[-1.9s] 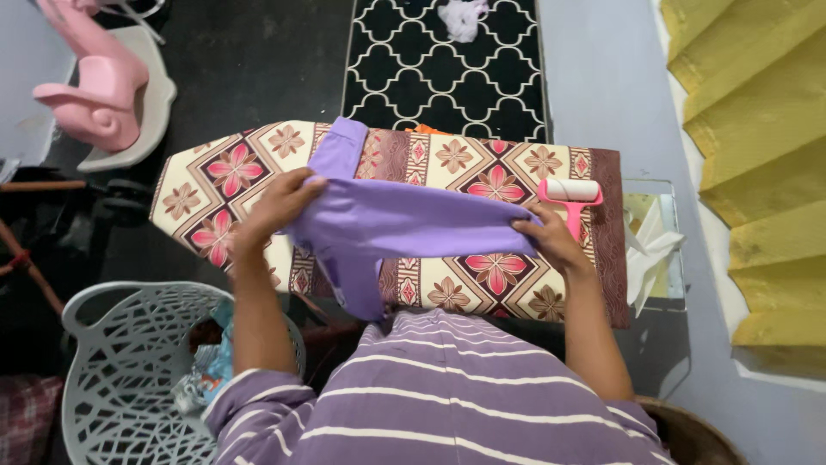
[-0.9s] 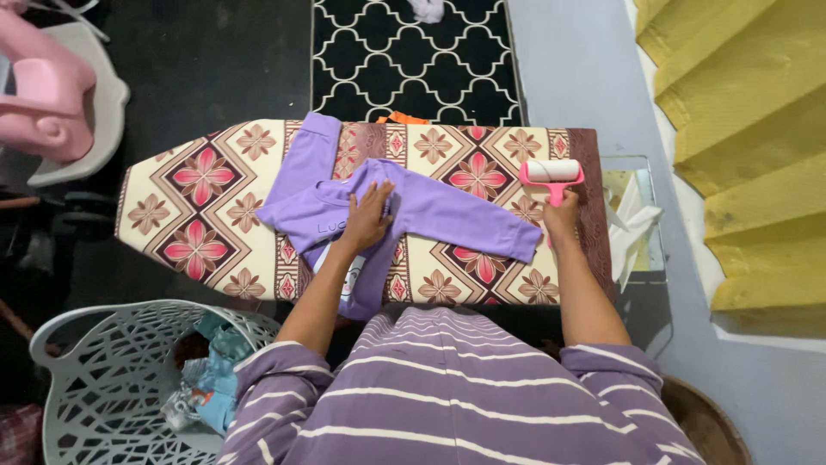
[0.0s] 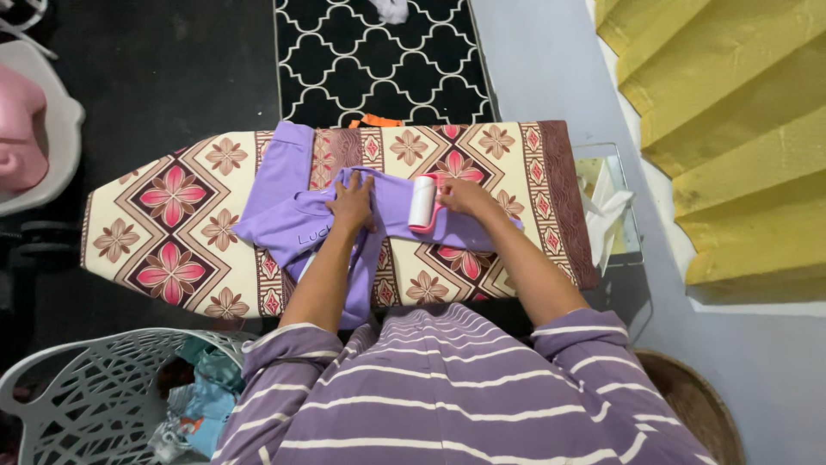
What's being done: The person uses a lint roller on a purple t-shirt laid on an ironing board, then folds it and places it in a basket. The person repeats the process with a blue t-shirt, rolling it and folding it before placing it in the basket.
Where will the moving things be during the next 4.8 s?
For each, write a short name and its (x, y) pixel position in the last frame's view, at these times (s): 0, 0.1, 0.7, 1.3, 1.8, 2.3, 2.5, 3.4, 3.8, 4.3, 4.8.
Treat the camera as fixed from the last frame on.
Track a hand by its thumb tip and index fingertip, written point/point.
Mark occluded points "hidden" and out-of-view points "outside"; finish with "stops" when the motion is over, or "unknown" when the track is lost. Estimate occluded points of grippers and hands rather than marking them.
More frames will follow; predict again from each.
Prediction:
purple long-sleeved t-shirt: (329, 230) (329, 230) (329, 230) (329, 230) (329, 230) (333, 232) (327, 242) (320, 261) (308, 274) (292, 262) (328, 217)
pink lint roller: (430, 203) (442, 202) (506, 219) (526, 211) (493, 236) (516, 185) (510, 171) (520, 170) stops
left hand: (373, 233)/(371, 175) (373, 232)/(370, 173) (373, 228)/(370, 171) (379, 219)/(370, 172) (394, 221)/(371, 178) (363, 207)/(352, 187) (366, 234)/(368, 227) (311, 284)/(292, 275) (279, 283)/(273, 275) (258, 217)/(260, 221) (330, 157)/(318, 138)
right hand: (438, 199)/(447, 196) (450, 201)/(459, 200) (514, 217)/(522, 221) (526, 208)/(536, 209) (493, 233)/(498, 230) (529, 193)/(530, 189) (515, 179)/(518, 171) (329, 198)/(334, 178) (327, 208)/(335, 200) (459, 208)/(453, 199) (484, 195)/(487, 187)

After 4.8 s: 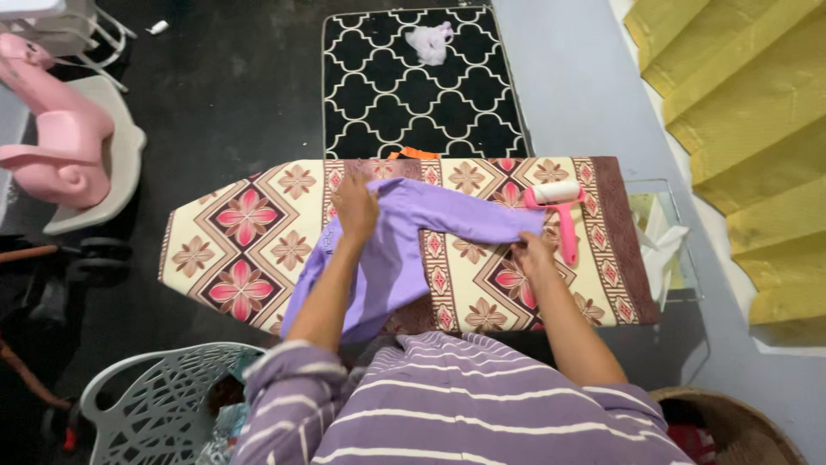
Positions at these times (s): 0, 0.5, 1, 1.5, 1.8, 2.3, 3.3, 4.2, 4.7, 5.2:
purple long-sleeved t-shirt: (381, 252) (381, 244) (376, 273) (376, 273) (376, 273) (376, 273) (376, 273) (382, 269) (382, 256) (409, 124)
pink lint roller: (559, 201) (559, 201) (567, 198) (436, 219) (441, 218) (512, 235) (475, 252) (580, 221) (587, 231) (587, 231)
left hand: (373, 190)/(362, 172) (398, 264)/(403, 248) (407, 246)/(411, 216) (394, 247)/(373, 201) (405, 249)/(407, 209) (409, 252)/(406, 208) (399, 268)/(401, 206) (371, 217)/(342, 191) (330, 178)/(329, 161) (347, 171)/(343, 157)
right hand: (521, 229)/(523, 221) (538, 241)/(547, 230) (557, 220)/(567, 207) (436, 220)/(444, 212) (441, 221)/(449, 214) (513, 237)/(520, 232) (469, 253)/(475, 239) (553, 231)/(579, 219) (517, 230)/(518, 219) (586, 167)/(575, 171)

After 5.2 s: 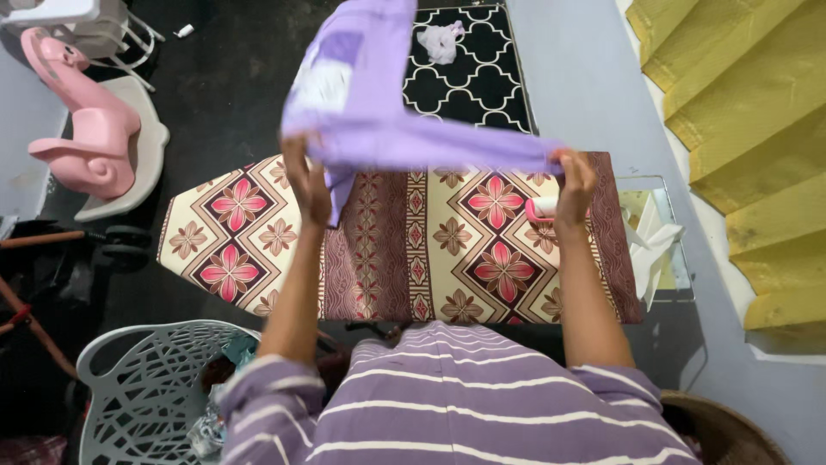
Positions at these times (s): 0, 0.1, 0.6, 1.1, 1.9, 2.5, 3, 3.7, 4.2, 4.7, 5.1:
purple long-sleeved t-shirt: (359, 97) (371, 140) (363, 206) (365, 206) (365, 206) (365, 206) (365, 206) (365, 206) (364, 207) (368, 210) (392, 207)
pink lint roller: (543, 209) (543, 209) (546, 208) (472, 204) (458, 246) (562, 239) (423, 222) (563, 217) (551, 210) (542, 219) (542, 219)
left hand: (320, 150)/(318, 138) (340, 204)/(341, 188) (355, 256)/(326, 241) (363, 265)/(334, 258) (349, 263)/(341, 236) (379, 242)/(373, 228) (415, 270)/(386, 224) (414, 279)/(412, 243) (398, 233)/(396, 235) (417, 233)/(417, 222) (374, 228)/(379, 229)
right hand: (562, 157)/(552, 161) (551, 185)/(550, 189) (544, 228)/(564, 215) (492, 216)/(497, 213) (467, 247)/(480, 249) (564, 238)/(572, 229) (429, 225)/(434, 218) (569, 216)/(578, 212) (545, 218)/(589, 205) (447, 235)/(437, 233) (480, 210)/(473, 211)

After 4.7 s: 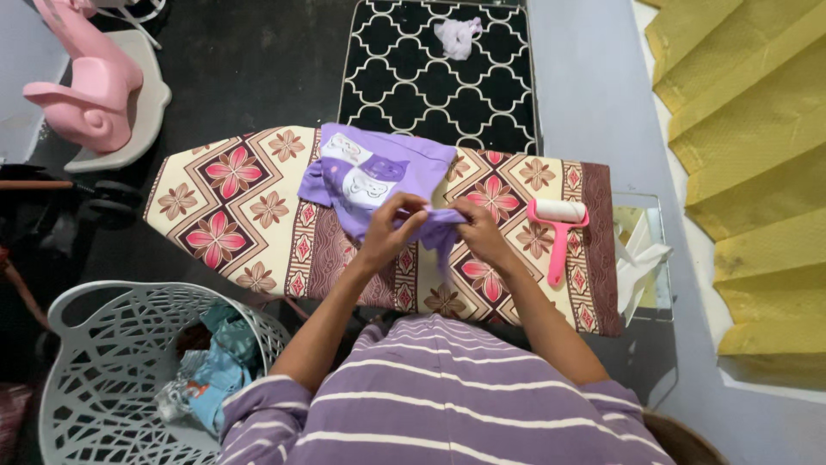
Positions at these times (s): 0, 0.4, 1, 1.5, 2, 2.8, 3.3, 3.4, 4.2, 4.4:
purple long-sleeved t-shirt: (381, 183) (402, 185) (395, 201) (327, 207) (379, 226) (401, 200) (475, 46) (477, 79) (451, 188) (452, 191)
left hand: (424, 216)/(425, 205) (378, 208)/(382, 211) (390, 219)/(402, 216) (276, 202)/(288, 187) (411, 252)/(413, 229) (348, 207)/(346, 200) (343, 78)/(326, 16) (357, 110)/(359, 91) (367, 224)/(361, 219) (366, 250)/(361, 245)
right hand: (453, 222)/(443, 219) (490, 199)/(483, 199) (449, 204)/(432, 209) (485, 166)/(483, 164) (393, 210)/(394, 225) (514, 164)/(505, 159) (607, 90)/(595, 72) (569, 146)/(569, 133) (535, 225)/(532, 227) (534, 239)/(539, 237)

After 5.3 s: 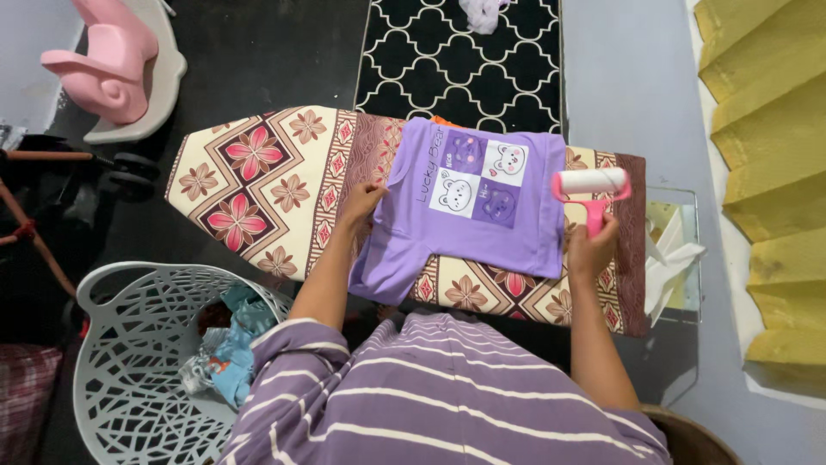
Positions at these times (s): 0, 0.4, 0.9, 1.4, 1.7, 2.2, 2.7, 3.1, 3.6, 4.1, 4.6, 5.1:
pink lint roller: (592, 192) (451, 175) (385, 161) (479, 186) (527, 200) (417, 197) (448, 206) (493, 212) (564, 235) (518, 222) (582, 247) (599, 204)
left hand: (387, 188)/(386, 193) (380, 182)/(368, 174) (377, 189)/(367, 181) (372, 187)/(375, 186) (379, 190)/(376, 178) (380, 209)/(364, 198) (375, 208)/(375, 205) (436, 215)/(431, 194) (433, 216)/(418, 183) (440, 219)/(437, 189) (452, 226)/(439, 189) (494, 244)/(500, 205)
right hand: (580, 227)/(595, 219) (476, 194)/(489, 196) (407, 183)/(421, 178) (498, 204)/(511, 199) (535, 212)/(550, 203) (428, 207)/(440, 197) (460, 215)/(472, 210) (497, 223)/(510, 217) (564, 245)/(580, 245) (509, 226)/(518, 216) (575, 252)/(588, 243) (589, 229)/(580, 234)

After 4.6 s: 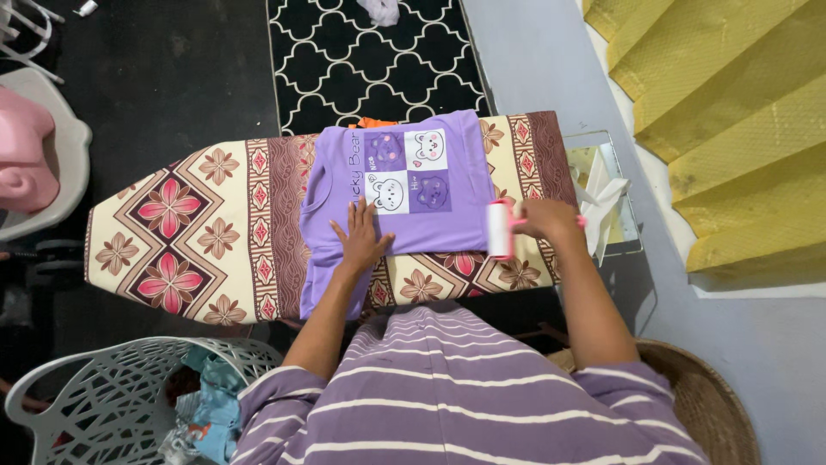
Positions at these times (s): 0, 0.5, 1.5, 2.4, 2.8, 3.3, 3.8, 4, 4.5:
purple long-sleeved t-shirt: (395, 194) (389, 193) (394, 195) (402, 193) (407, 223) (415, 243) (412, 244) (410, 237) (411, 238)
pink lint roller: (506, 229) (507, 188) (473, 103) (539, 177) stops
left hand: (393, 235)/(370, 204) (437, 243)/(432, 203) (441, 255)/(453, 248) (340, 251)/(344, 240) (357, 286)/(355, 273) (320, 231)/(317, 224) (336, 214)/(334, 216) (307, 206)/(304, 205) (334, 220)/(328, 214)
right hand: (511, 230)/(523, 217) (515, 206)/(510, 212) (477, 127)/(477, 129) (464, 242)/(457, 230) (480, 263)/(475, 264) (484, 222)/(482, 212) (483, 171)/(486, 163) (482, 169)/(486, 155) (515, 197)/(544, 189)

